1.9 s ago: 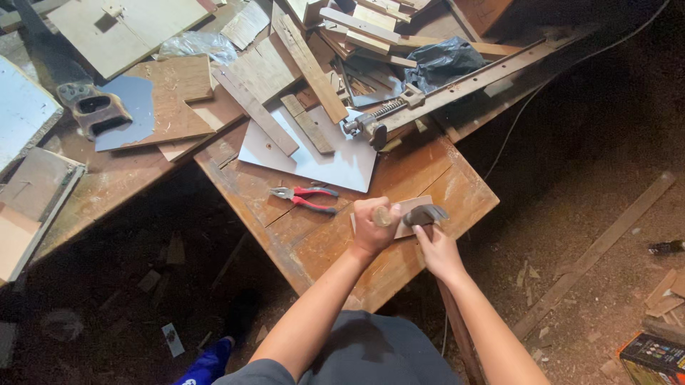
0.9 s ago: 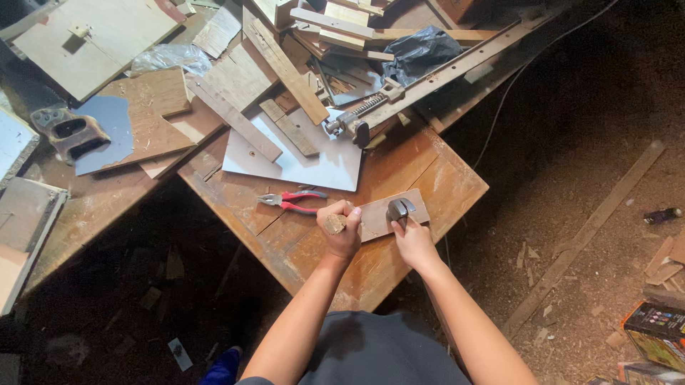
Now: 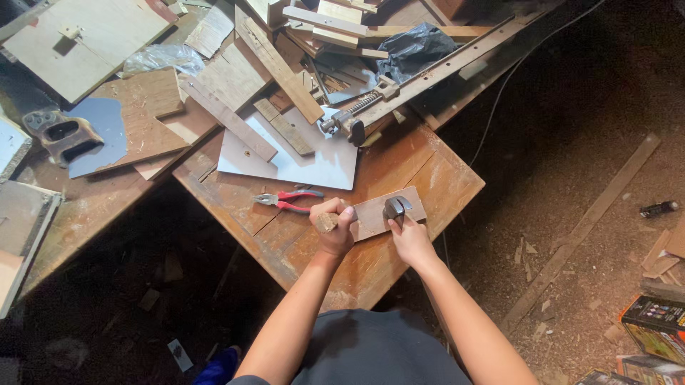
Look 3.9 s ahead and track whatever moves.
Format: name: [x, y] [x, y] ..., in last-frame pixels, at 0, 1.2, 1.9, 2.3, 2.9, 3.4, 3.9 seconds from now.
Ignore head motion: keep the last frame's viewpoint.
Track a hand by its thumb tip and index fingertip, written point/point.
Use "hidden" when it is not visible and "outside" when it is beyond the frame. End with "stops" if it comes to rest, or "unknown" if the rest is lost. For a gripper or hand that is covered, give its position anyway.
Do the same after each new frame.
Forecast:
wooden-handled chisel: [332, 221] [328, 221] [328, 227] [331, 236] [328, 238] [317, 245] [320, 253]
claw hammer: [399, 219] [396, 220] [395, 219] [394, 218] [340, 303] [310, 329] [310, 327]
small rectangular wooden board: [380, 214] [377, 216] [375, 213] [372, 215] [368, 229] stops
left hand: [354, 208]/[346, 219] [346, 204]/[334, 215] [346, 206]/[341, 225] [351, 214]/[344, 234] [344, 218]/[344, 234] [335, 218]/[332, 236] [338, 225]/[331, 244]
right hand: [391, 221]/[394, 219] [386, 220]/[391, 214] [387, 219]/[390, 216] [384, 219]/[390, 215] [326, 302]/[332, 276] [300, 334]/[305, 306] [300, 329]/[309, 304]

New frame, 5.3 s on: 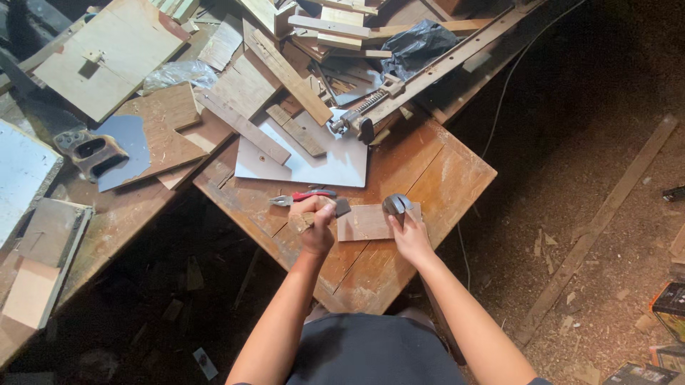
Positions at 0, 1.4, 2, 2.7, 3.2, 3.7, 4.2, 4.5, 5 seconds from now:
wooden-handled chisel: [316, 216] [332, 222] [340, 211] [398, 238] [391, 235] [391, 227] [388, 220] [388, 218] [381, 217]
claw hammer: [400, 217] [379, 221] [379, 220] [381, 208] [380, 209] [377, 208] [375, 204] [391, 208] [425, 218]
small rectangular wooden board: [377, 222] [385, 219] [390, 219] [364, 217] [355, 224] stops
left hand: [328, 207]/[324, 222] [354, 216]/[344, 222] [364, 203]/[352, 211] [419, 239]/[404, 238] [414, 242]/[400, 239] [416, 234]/[404, 231] [412, 228]/[400, 222] [405, 222]/[396, 216] [401, 205]/[387, 218]
right hand: [391, 218]/[394, 205] [370, 219]/[373, 206] [369, 219]/[374, 207] [424, 242]/[408, 242] [417, 245]/[402, 244] [407, 224]/[401, 229] [372, 233]/[374, 217] [374, 235]/[376, 218] [416, 219]/[416, 228]

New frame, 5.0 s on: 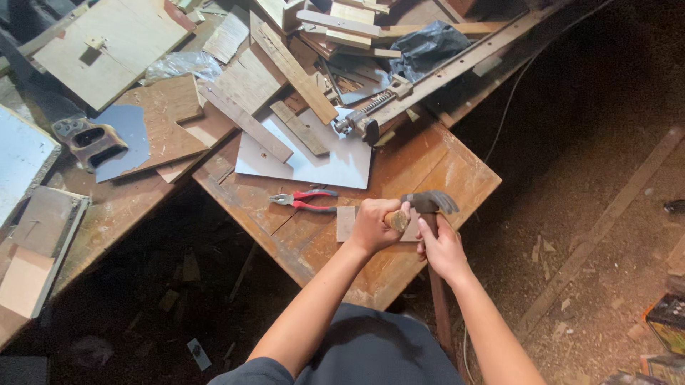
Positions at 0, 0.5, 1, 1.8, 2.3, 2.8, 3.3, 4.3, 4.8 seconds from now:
wooden-handled chisel: [387, 219] [391, 221] [395, 221] [393, 220] [399, 219] [399, 221] [390, 228] [321, 218] [303, 223]
claw hammer: [430, 221] [465, 242] [472, 253] [496, 259] [529, 270] [514, 263] [492, 261] [386, 212] [392, 213]
small rectangular wooden board: [356, 225] [356, 225] [356, 225] [356, 225] [356, 225] [356, 225] [356, 225] [373, 219] [373, 225]
left hand: [409, 208]/[394, 221] [417, 216]/[404, 221] [423, 219]/[414, 220] [423, 216]/[408, 223] [422, 224]/[410, 226] [425, 214]/[411, 221] [421, 215]/[409, 221] [343, 208]/[332, 219] [307, 215]/[303, 227]
right hand: [421, 222]/[420, 232] [460, 244]/[448, 245] [458, 258]/[459, 267] [479, 258]/[478, 278] [503, 253]/[490, 278] [491, 257]/[486, 269] [476, 257]/[473, 261] [379, 216]/[382, 203] [383, 217]/[389, 206]

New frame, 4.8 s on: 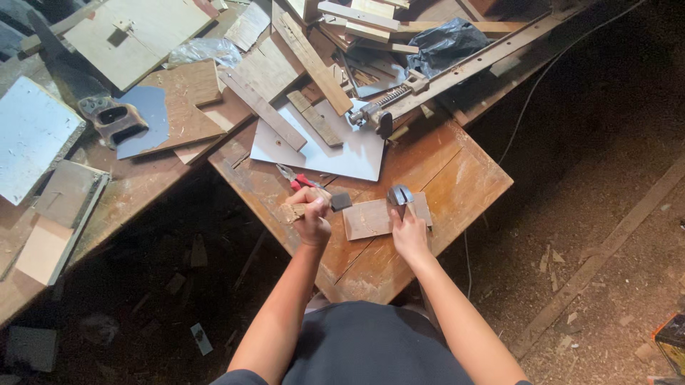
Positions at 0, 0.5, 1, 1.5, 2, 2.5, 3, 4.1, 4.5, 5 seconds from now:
wooden-handled chisel: [314, 207] [326, 219] [326, 214] [334, 213] [336, 209] [328, 209] [324, 222] [317, 233] [321, 230] [324, 235]
claw hammer: [401, 206] [399, 208] [400, 208] [401, 207] [420, 207] [413, 220] [387, 266] [298, 292] [312, 285] [318, 289]
left hand: [318, 200]/[314, 212] [340, 210]/[334, 222] [340, 205]/[336, 218] [354, 195]/[347, 215] [358, 187]/[351, 209] [347, 190]/[339, 211] [341, 198]/[334, 218] [336, 207]/[329, 226] [339, 212]/[330, 229] [337, 219]/[330, 235]
right hand: [392, 209]/[399, 199] [392, 210]/[398, 198] [393, 211]/[400, 195] [392, 212]/[400, 203] [404, 209]/[407, 202] [396, 233]/[398, 217] [375, 279]/[385, 270] [309, 309]/[322, 286] [315, 315]/[329, 294] [322, 316]/[336, 302]

